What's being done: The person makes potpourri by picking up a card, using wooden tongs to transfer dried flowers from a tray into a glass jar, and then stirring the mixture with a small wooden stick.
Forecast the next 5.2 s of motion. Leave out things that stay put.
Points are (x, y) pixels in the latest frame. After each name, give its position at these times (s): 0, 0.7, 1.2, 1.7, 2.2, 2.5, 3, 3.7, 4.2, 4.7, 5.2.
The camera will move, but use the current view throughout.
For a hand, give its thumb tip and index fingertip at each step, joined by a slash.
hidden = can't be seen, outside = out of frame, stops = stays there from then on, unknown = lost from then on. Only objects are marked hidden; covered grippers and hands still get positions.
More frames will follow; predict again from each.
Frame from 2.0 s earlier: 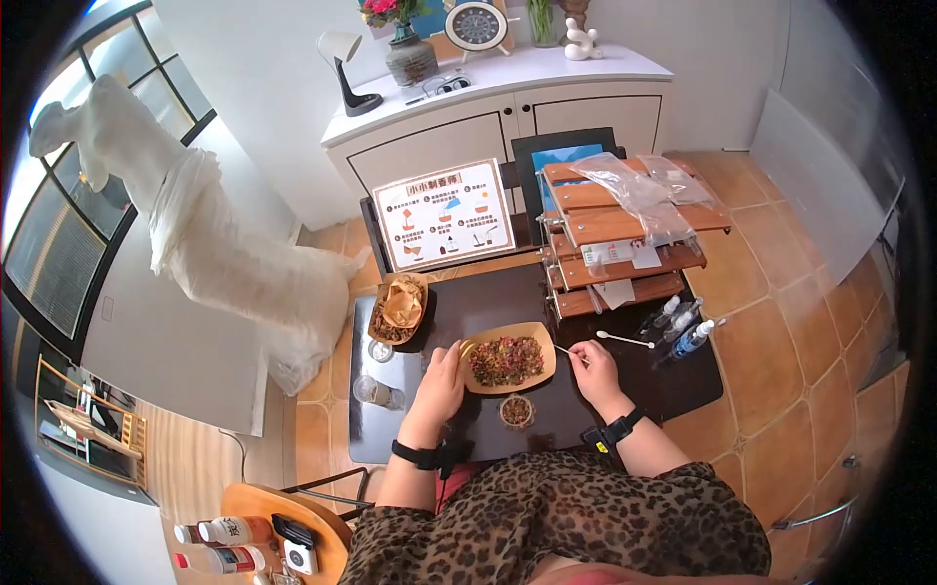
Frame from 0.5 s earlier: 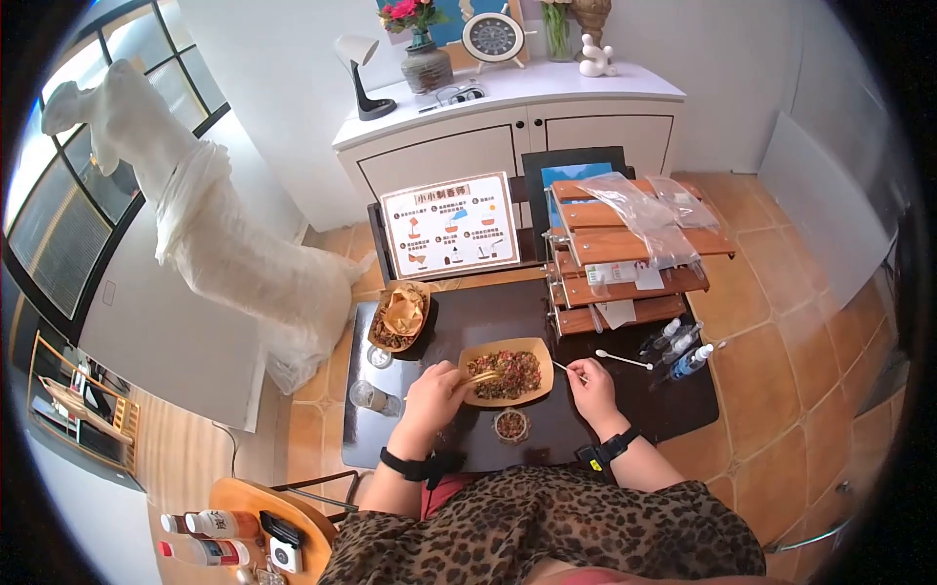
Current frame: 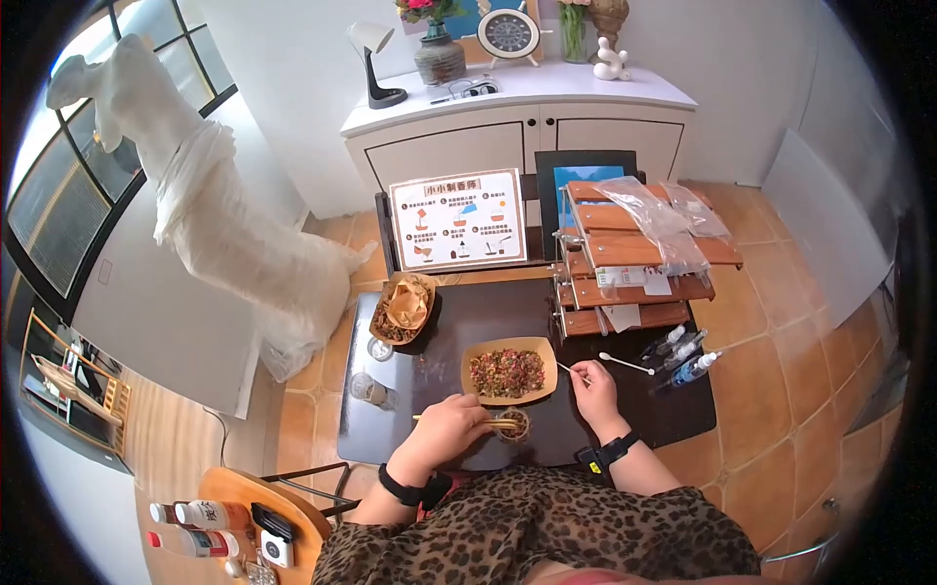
wooden tongs: (490, 421) (471, 385) (485, 386) (483, 382) (487, 423) (487, 426) (472, 388) (484, 381) (479, 388) (486, 426) (474, 398)
left hand: (489, 428)/(485, 421) (470, 395)/(464, 385) (482, 391)/(477, 384) (482, 385)/(475, 380) (485, 426)/(480, 420) (486, 431)/(482, 423) (469, 398)/(465, 389) (480, 387)/(475, 382) (474, 395)/(467, 390) (485, 432)/(479, 426) (472, 407)/(466, 399)

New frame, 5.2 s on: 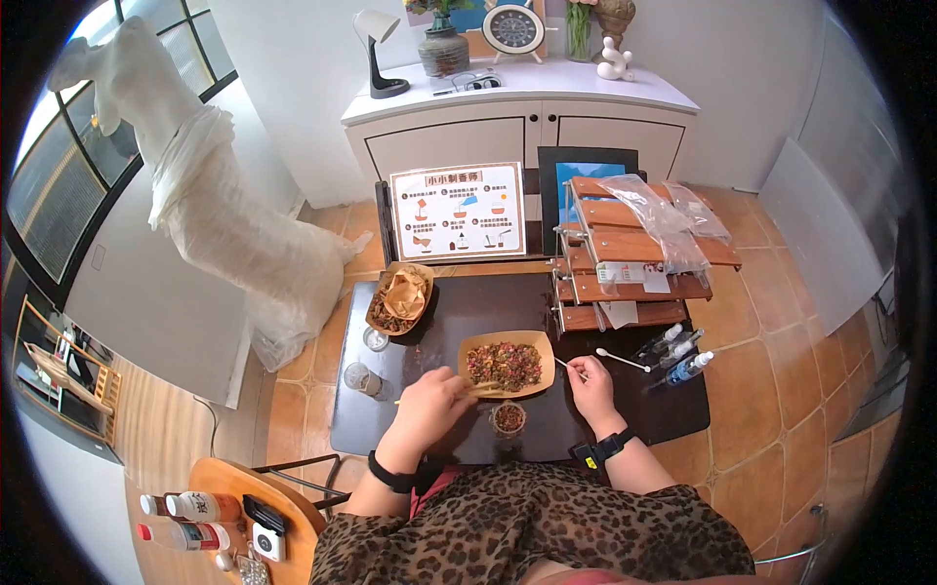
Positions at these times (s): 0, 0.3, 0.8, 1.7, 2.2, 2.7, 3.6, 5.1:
wooden tongs: (473, 390) (468, 375) (480, 378) (487, 417) (489, 419) (469, 379) (482, 378) (471, 378)
left hand: (470, 399)/(465, 391) (465, 385)/(461, 377) (477, 385)/(472, 379) (483, 422)/(478, 416) (485, 426)/(482, 417) (465, 389)/(458, 382) (479, 381)/(471, 378) (469, 387)/(461, 379)

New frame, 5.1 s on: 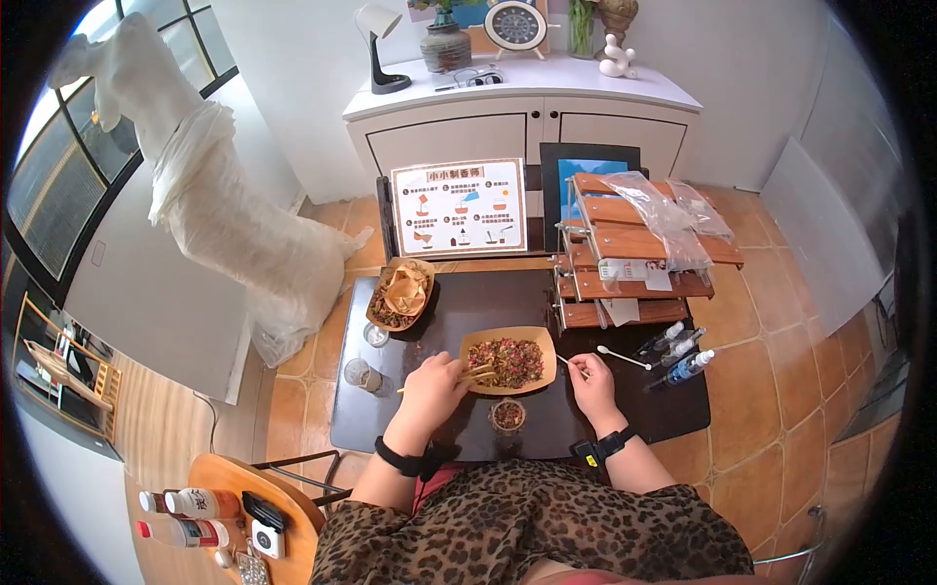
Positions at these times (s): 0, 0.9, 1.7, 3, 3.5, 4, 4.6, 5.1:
wooden tongs: (471, 374) (480, 370) (491, 419) (487, 373) (485, 372) (488, 416) (486, 401) (488, 371)
left hand: (470, 384)/(462, 376) (476, 373)/(470, 371) (487, 424)/(482, 415) (486, 377)/(480, 373) (481, 378)/(474, 377) (485, 421)/(480, 414) (484, 407)/(479, 397) (483, 378)/(478, 371)

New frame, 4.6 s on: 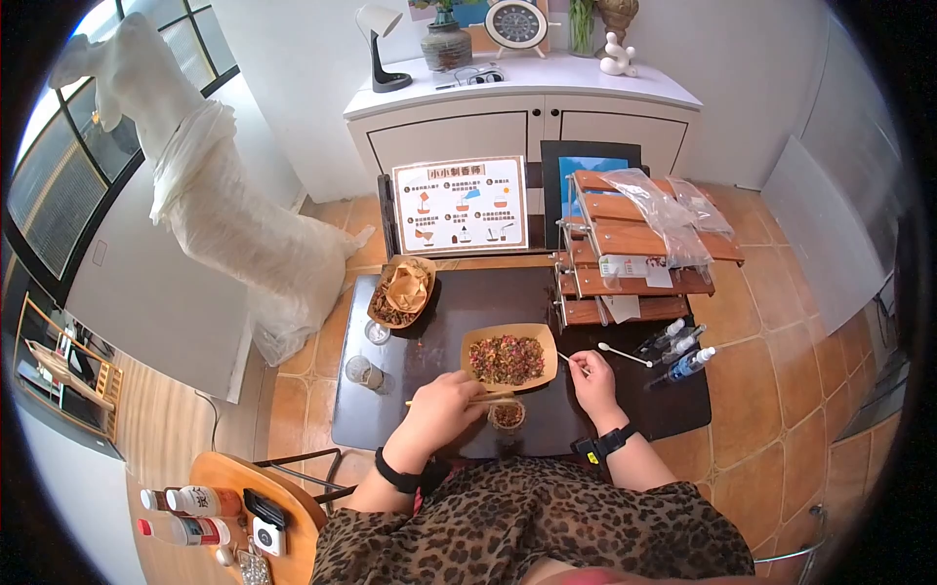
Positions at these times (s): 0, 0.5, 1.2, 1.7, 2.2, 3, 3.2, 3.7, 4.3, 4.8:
wooden tongs: (488, 398) (489, 368) (484, 363) (484, 411) (484, 410) (485, 366) (484, 366) (484, 374) (484, 412) (478, 380)
left hand: (485, 404)/(480, 394) (484, 375)/(479, 368) (481, 369)/(475, 365) (481, 414)/(476, 408) (481, 416)/(476, 408) (481, 372)/(474, 366) (480, 372)/(474, 366) (480, 383)/(472, 378) (482, 419)/(477, 411) (474, 389)/(468, 379)

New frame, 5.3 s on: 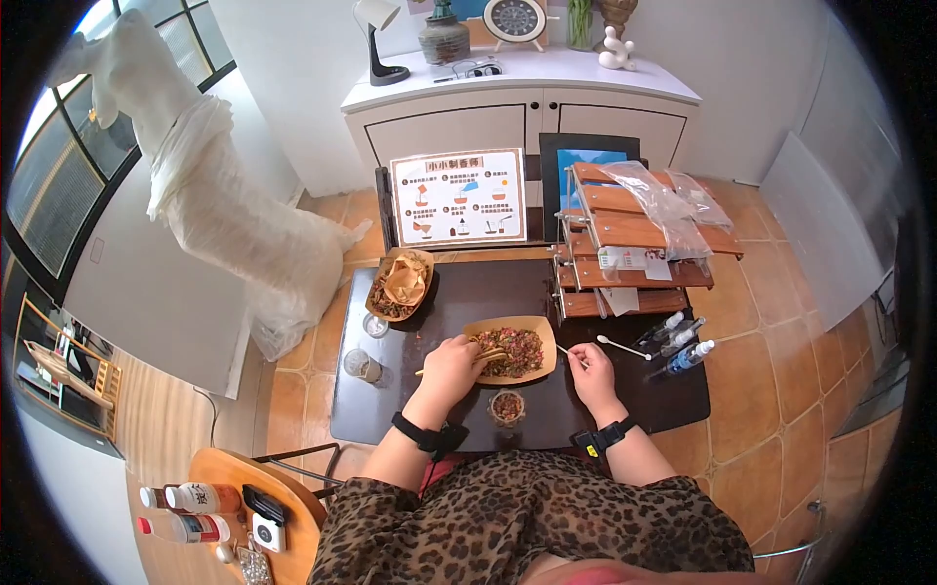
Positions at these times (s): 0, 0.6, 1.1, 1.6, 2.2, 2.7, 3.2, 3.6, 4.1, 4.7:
wooden tongs: (486, 355) (483, 348) (480, 405) (475, 362) (472, 348) stops
small white stirring stick: (568, 351) (568, 352) (568, 351) (568, 349) (572, 342) (554, 339) (567, 337) (567, 333) (566, 333) (552, 337)
left hand: (482, 361)/(476, 357) (478, 354)/(471, 353) (481, 409)/(476, 401) (473, 372)/(468, 363) (469, 358)/(464, 347) stops
right hand: (571, 355)/(574, 354) (571, 356)/(573, 354) (571, 356)/(574, 354) (573, 354)/(576, 351) (580, 351)/(579, 345) (563, 336)/(559, 333) (575, 326)/(568, 331) (578, 324)/(570, 330) (577, 326)/(580, 332) (566, 333)/(566, 343)

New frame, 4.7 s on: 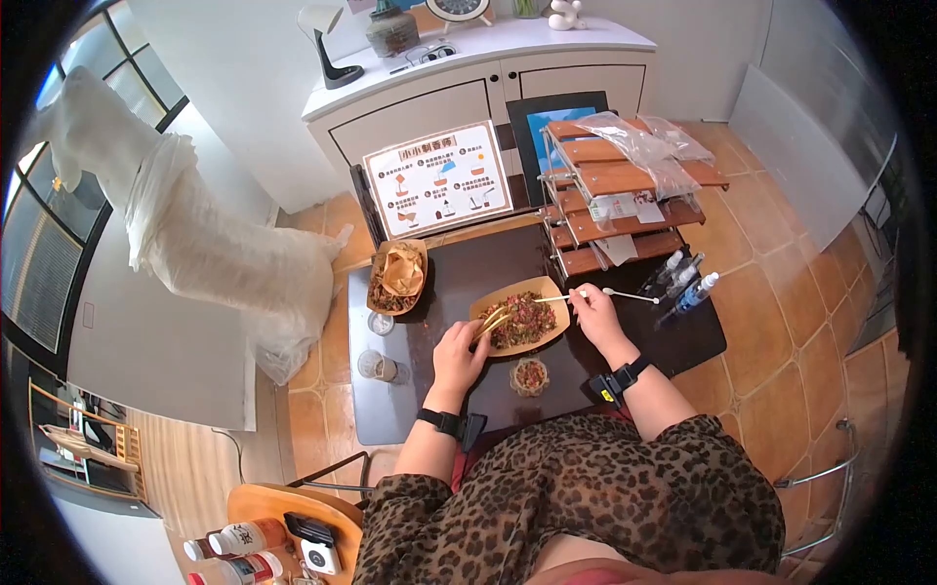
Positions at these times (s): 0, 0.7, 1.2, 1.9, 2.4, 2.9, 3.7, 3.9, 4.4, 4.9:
small white stirring stick: (558, 298) (567, 292) (560, 342) (553, 352) (570, 294) (552, 299) (552, 298) (553, 297) (562, 300) (554, 347)
right hand: (571, 292)/(573, 302) (584, 285)/(582, 299) (570, 329)/(572, 338) (570, 340)/(565, 341) (585, 289)/(578, 289) (562, 292)/(556, 292) (565, 288)/(567, 306) (569, 287)/(568, 306) (580, 288)/(580, 307) (572, 334)/(573, 344)

